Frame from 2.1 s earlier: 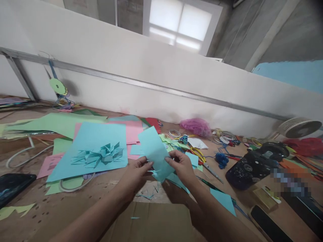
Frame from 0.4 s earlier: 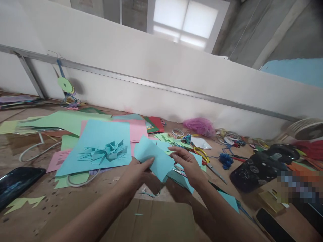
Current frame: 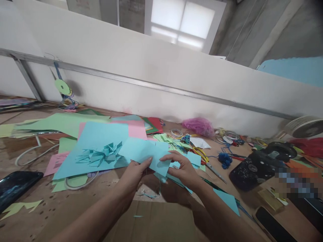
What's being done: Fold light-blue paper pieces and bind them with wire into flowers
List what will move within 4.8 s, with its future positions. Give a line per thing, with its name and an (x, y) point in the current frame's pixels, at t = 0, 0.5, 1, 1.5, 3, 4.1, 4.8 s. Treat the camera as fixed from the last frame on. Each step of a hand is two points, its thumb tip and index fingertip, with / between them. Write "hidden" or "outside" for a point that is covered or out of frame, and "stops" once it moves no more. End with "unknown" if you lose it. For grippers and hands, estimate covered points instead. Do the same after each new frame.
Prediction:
light-blue paper piece: (146, 154) (146, 152) (150, 155) (144, 151) (142, 151) (137, 150) (148, 149)
left hand: (156, 157)/(156, 155) (159, 160)/(161, 160) (162, 163)/(161, 158) (160, 160)/(158, 160) (160, 160)/(158, 160) (159, 159)/(156, 165) (162, 164)/(157, 170)
right hand: (169, 170)/(161, 162) (168, 159)/(171, 161) (169, 159)/(172, 162) (167, 161)/(169, 157) (168, 159)/(171, 162) (167, 160)/(171, 164) (168, 162)/(168, 160)

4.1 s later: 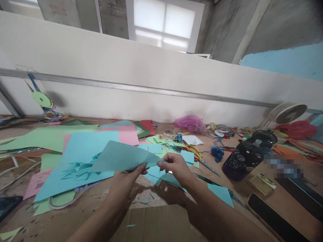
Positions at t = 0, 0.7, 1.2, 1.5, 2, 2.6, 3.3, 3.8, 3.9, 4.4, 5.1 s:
light-blue paper piece: (125, 157) (137, 154) (149, 156) (154, 162) (155, 165) (152, 166) (159, 168) (161, 172) (162, 172) (162, 172) (155, 166)
left hand: (148, 164)/(147, 169) (152, 168)/(148, 175) (148, 164)/(147, 172) (145, 168)/(142, 156) (139, 161)/(140, 158) (147, 163)/(148, 169) (150, 171)/(148, 179) unknown
right hand: (157, 163)/(162, 166) (158, 165)/(159, 163) (157, 165)/(163, 167) (163, 156)/(167, 160) (163, 157)/(166, 161) (154, 169)/(153, 165) (157, 168)/(158, 162) (162, 158)/(160, 164) (163, 157)/(161, 164) (162, 161)/(160, 165) (155, 170)/(159, 162)

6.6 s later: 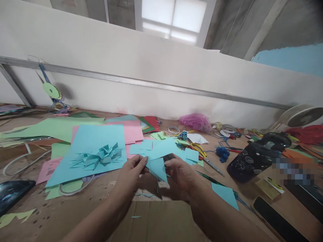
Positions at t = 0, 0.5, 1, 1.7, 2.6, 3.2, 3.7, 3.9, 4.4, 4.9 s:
light-blue paper piece: (159, 158) (167, 158) (169, 156) (167, 158) (165, 160) (166, 160) (162, 159) (162, 166) (164, 180) (161, 157)
left hand: (149, 157)/(147, 167) (155, 161)/(153, 171) (154, 160)/(152, 168) (157, 163)/(154, 171) (156, 164)/(152, 173) (156, 164)/(152, 173) (154, 161)/(148, 170) (153, 163)/(145, 173) (158, 174)/(149, 185) (153, 159)/(147, 169)
right hand: (165, 164)/(165, 158) (161, 161)/(159, 160) (164, 157)/(164, 156) (161, 162)/(161, 160) (164, 157)/(165, 165) (162, 160)/(162, 161) (170, 152)/(171, 154) (175, 148)/(174, 137) (163, 169)/(167, 172) (182, 140)/(182, 144)

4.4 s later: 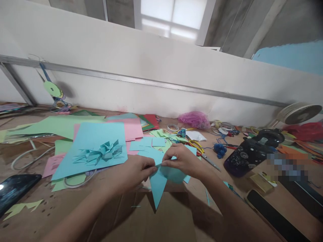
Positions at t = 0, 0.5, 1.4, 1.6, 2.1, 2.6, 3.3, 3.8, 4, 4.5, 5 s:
light-blue paper piece: (163, 173) (160, 152) (165, 150) (166, 150) (165, 150) (165, 162) (158, 146) (158, 148) (151, 145) (146, 142) (146, 142)
small red thread snips: (183, 167) (183, 167) (183, 167) (183, 167) (183, 167) (183, 167) (183, 167) (183, 167) (183, 167) (180, 166) (175, 155)
left hand: (156, 168)/(148, 178) (152, 154)/(146, 164) (153, 154)/(152, 165) (153, 155)/(151, 165) (154, 157)/(151, 165) unknown
right hand: (162, 164)/(165, 166) (180, 137)/(180, 140) (163, 153)/(162, 154) (164, 152)/(163, 152) (163, 154)/(161, 152) (161, 163)/(160, 163) (179, 138)/(166, 146) (164, 153)/(166, 156) (174, 148)/(175, 151) (187, 169)/(183, 167) (177, 154)/(179, 153)

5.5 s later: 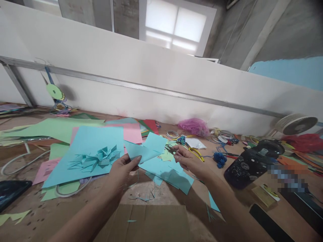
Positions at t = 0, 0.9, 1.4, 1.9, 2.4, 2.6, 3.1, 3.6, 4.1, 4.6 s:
light-blue paper piece: (146, 149) (149, 151) (149, 151) (151, 152) (150, 152) (151, 154) (153, 157) (154, 158) (155, 158) (145, 157)
small red thread snips: (172, 150) (166, 157) (166, 157) (165, 158) (164, 157) (164, 157) hidden hidden hidden hidden
left hand: (143, 156)/(141, 156) (146, 158)/(143, 162) (147, 158)/(143, 162) (149, 161)/(146, 161) (148, 161)/(145, 162) (149, 162)/(146, 163) (152, 164)/(150, 162) (153, 165)/(153, 163) (153, 166)/(153, 166) (148, 161)/(146, 161)
right hand: (174, 155)/(171, 152) (169, 157)/(167, 164) (168, 157)/(167, 165) (167, 158)/(165, 166) (167, 158)/(166, 167) (166, 158)/(168, 167) (165, 159)/(172, 170) (164, 160)/(171, 172) (164, 161)/(171, 172) (167, 162)/(172, 168)

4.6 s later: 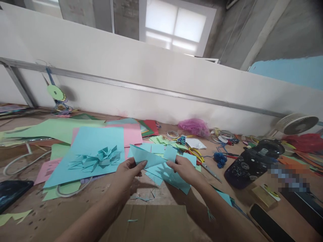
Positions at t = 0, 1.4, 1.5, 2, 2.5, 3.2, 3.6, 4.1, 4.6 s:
light-blue paper piece: (145, 157) (156, 164) (157, 165) (162, 165) (159, 166) (154, 164) (155, 162) (158, 160) (158, 160)
left hand: (148, 161)/(146, 162) (151, 163)/(149, 170) (152, 163)/(150, 171) (149, 159)/(149, 169) (156, 172)/(152, 180) (153, 167)/(151, 172) (156, 170)/(152, 177) (156, 168)/(158, 174) (158, 171)/(157, 178)
right hand: (167, 162)/(172, 168) (167, 159)/(165, 152) (164, 160)/(163, 158) (164, 160)/(172, 166) (161, 167)/(170, 170) (161, 171)/(156, 164) (159, 170)/(161, 171) (162, 166)/(166, 169) (161, 167)/(166, 162)

